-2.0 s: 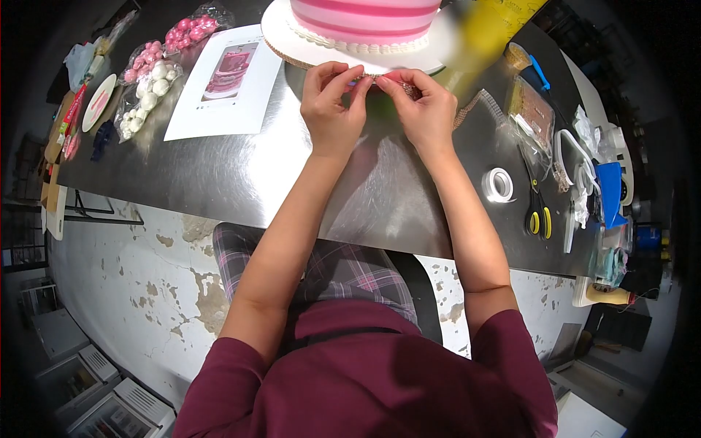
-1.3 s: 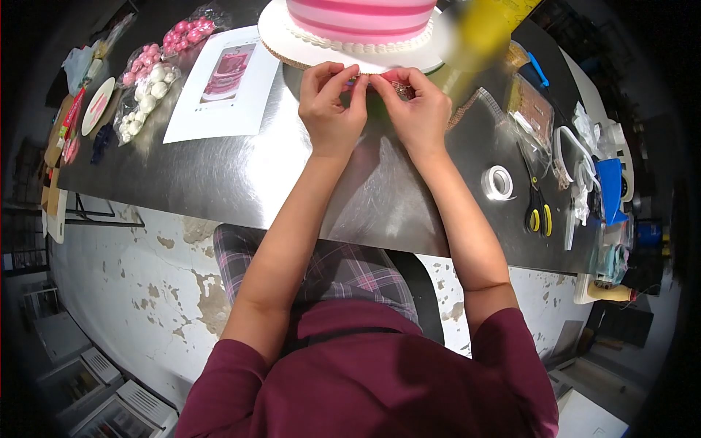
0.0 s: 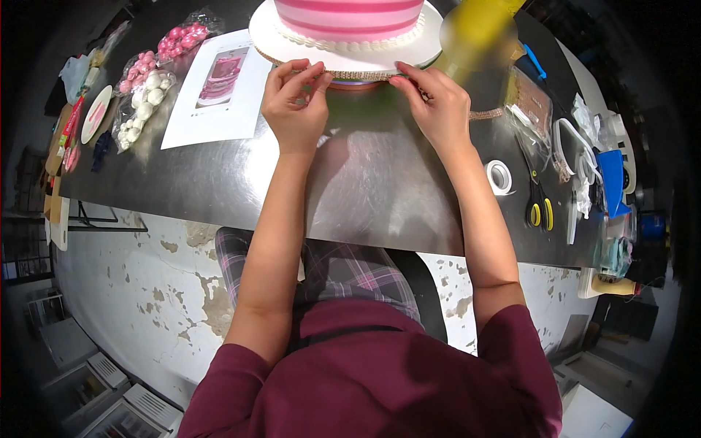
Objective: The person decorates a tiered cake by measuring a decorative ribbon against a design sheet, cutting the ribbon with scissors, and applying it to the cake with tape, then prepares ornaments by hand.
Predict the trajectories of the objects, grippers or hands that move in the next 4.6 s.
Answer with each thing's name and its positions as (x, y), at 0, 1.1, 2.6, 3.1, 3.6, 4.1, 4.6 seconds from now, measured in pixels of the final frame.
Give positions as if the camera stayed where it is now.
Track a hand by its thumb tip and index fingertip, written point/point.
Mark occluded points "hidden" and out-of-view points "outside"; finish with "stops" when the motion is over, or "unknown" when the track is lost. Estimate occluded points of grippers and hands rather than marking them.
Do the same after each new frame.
pink tiered cake on white board: (348, 24) (349, 14) (350, 19) (350, 18) (350, 16) (360, 2) (359, 9)
gold rhinestone ribbon strip: (378, 76) (365, 76) (364, 75) (363, 73) (362, 73) (365, 76) (381, 79)
left hand: (326, 77)/(321, 65) (305, 73)/(272, 68) (310, 72)/(308, 61) (309, 72)/(307, 61) (308, 72)/(306, 61) (287, 67)/(277, 50) (327, 75)/(324, 65)
right hand: (396, 80)/(403, 67) (359, 77)/(399, 69) (393, 80)/(399, 74) (392, 77)/(397, 71) (390, 73)/(398, 69) (396, 88)/(404, 83) (421, 89)/(428, 83)

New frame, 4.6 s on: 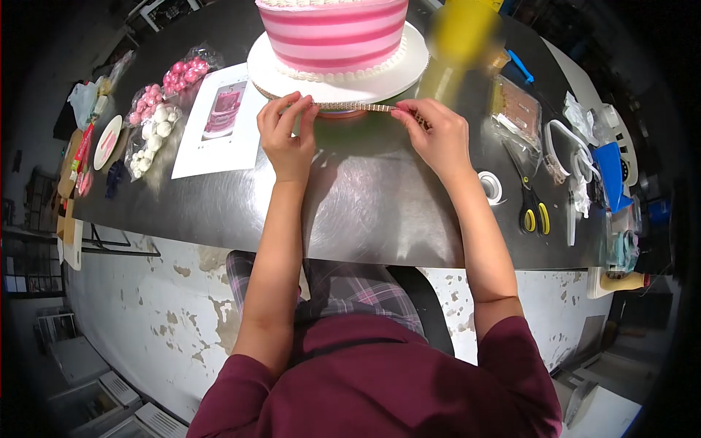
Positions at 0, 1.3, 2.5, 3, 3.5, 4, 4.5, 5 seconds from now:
left hand: (314, 108)/(310, 100) (301, 106)/(296, 99) (312, 109)/(293, 98) unknown
right hand: (399, 113)/(405, 106) (420, 97)/(427, 94) (413, 95)/(422, 94) (410, 92)/(421, 91) (407, 90)/(424, 89) (405, 91)/(412, 91) stops

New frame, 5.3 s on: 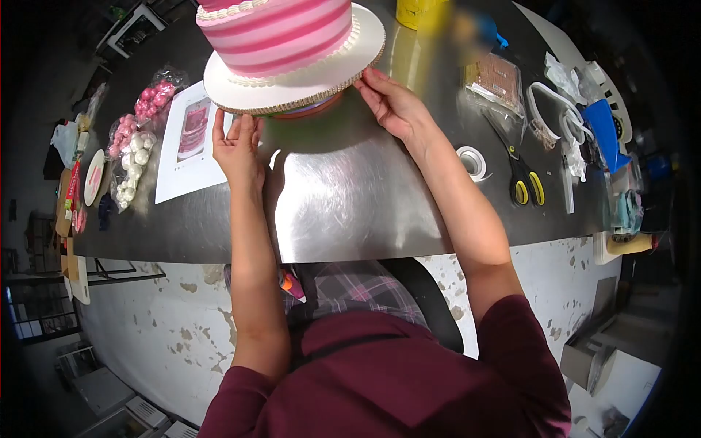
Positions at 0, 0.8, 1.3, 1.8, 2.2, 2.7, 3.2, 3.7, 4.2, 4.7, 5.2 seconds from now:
gold rhinestone ribbon strip: (307, 102) (306, 103) (320, 99) (305, 104) (298, 107) (307, 104) (311, 102) (314, 101) (319, 108) (308, 105) (300, 128)
left hand: (249, 116)/(223, 112) (243, 122)/(213, 121) (315, 113)/(300, 97) (299, 110)/(294, 98) (286, 115)/(260, 99) (294, 113)/(288, 99) (292, 109)/(293, 101) (298, 110)/(284, 97) (298, 114)/(286, 97) (282, 113)/(273, 101) (275, 115)/(279, 102)
right hand: (368, 72)/(364, 71) (363, 88)/(354, 85) (336, 100)/(344, 91) (319, 104)/(320, 93) (315, 112)/(323, 103) (319, 102)/(322, 106) (328, 100)/(330, 102) (336, 92)/(337, 98) (323, 125)/(329, 122) (329, 108)/(337, 104) (325, 144)/(326, 142)

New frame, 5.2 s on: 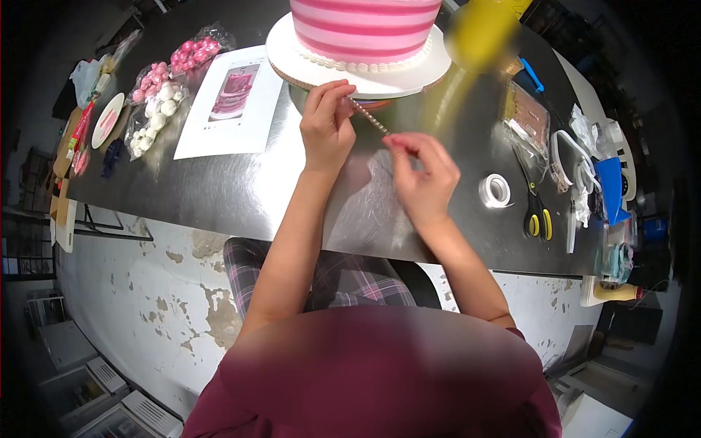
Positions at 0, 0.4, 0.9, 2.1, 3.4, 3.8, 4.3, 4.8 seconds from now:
pink tiered cake on white board: (363, 35) (363, 42) (365, 56) (369, 59) (369, 51) (371, 39) (365, 27) (361, 20)
gold rhinestone ribbon strip: (370, 118) (384, 100) (383, 97) (375, 96) (368, 96) (369, 97) (357, 97) (359, 98)
left hand: (344, 99)/(352, 87) (361, 99)/(355, 89) (364, 100)/(355, 89) (352, 99)/(345, 89) (342, 98)/(331, 87) (340, 99)/(319, 77) (309, 90)/(281, 82) (309, 88)/(273, 76)
right hand: (394, 140)/(397, 138) (415, 104)/(421, 103) (413, 100)/(421, 99) (402, 95)/(429, 100) (401, 95)/(399, 94) (400, 106)/(397, 98) (402, 110)/(398, 103) (418, 101)/(422, 93)

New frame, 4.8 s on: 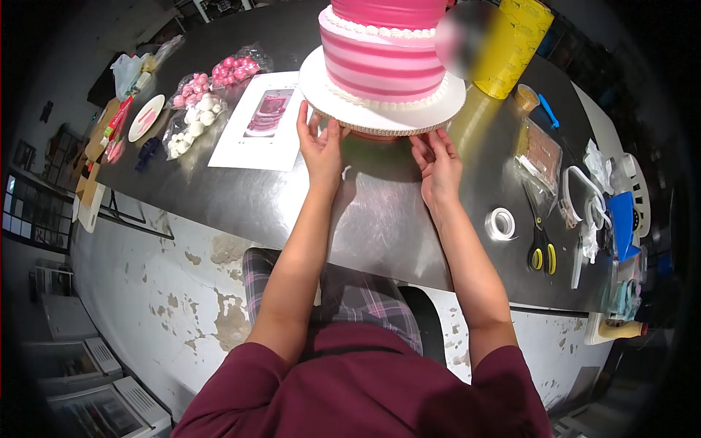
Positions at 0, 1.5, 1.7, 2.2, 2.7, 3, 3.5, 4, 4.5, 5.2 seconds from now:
pink tiered cake on white board: (383, 59) (386, 49) (387, 51) (388, 49) (387, 43) stops
left hand: (335, 119)/(304, 104) (300, 99)/(301, 98) (299, 99)/(300, 98) (302, 104)/(302, 101) (308, 107)/(308, 104) (307, 109)/(307, 103) (310, 110)/(308, 103) (309, 109)/(308, 103) (310, 109)/(308, 102) (306, 102)/(289, 98)

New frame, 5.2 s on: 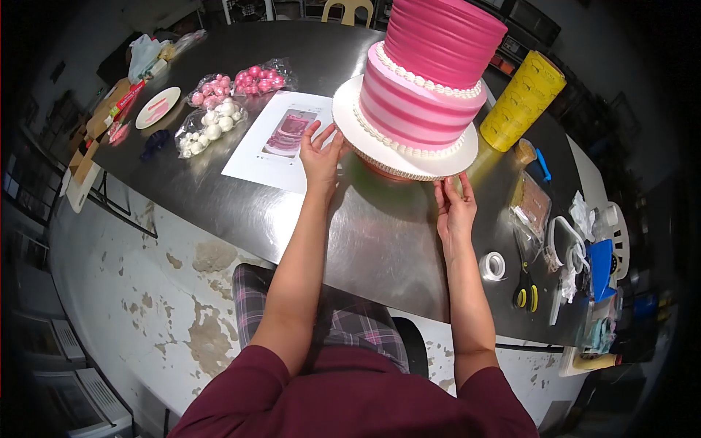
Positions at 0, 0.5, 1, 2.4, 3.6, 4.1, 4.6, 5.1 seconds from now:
gold rhinestone ribbon strip: (394, 173) (391, 174) (378, 172) (387, 171) (391, 161) stops
left hand: (339, 133)/(320, 124) (337, 130)/(331, 124) (331, 130)/(331, 121) (336, 136)/(333, 128) (265, 220)/(278, 227) (251, 251)/(248, 247) (176, 236)/(185, 243) (171, 144)/(170, 139)
right hand: (449, 180)/(457, 170) (446, 179)/(456, 172) (427, 181)/(428, 173) (455, 177)/(451, 176) (450, 185)/(444, 190) (457, 188)/(445, 199) (327, 219)/(331, 219) (233, 117)/(238, 109)

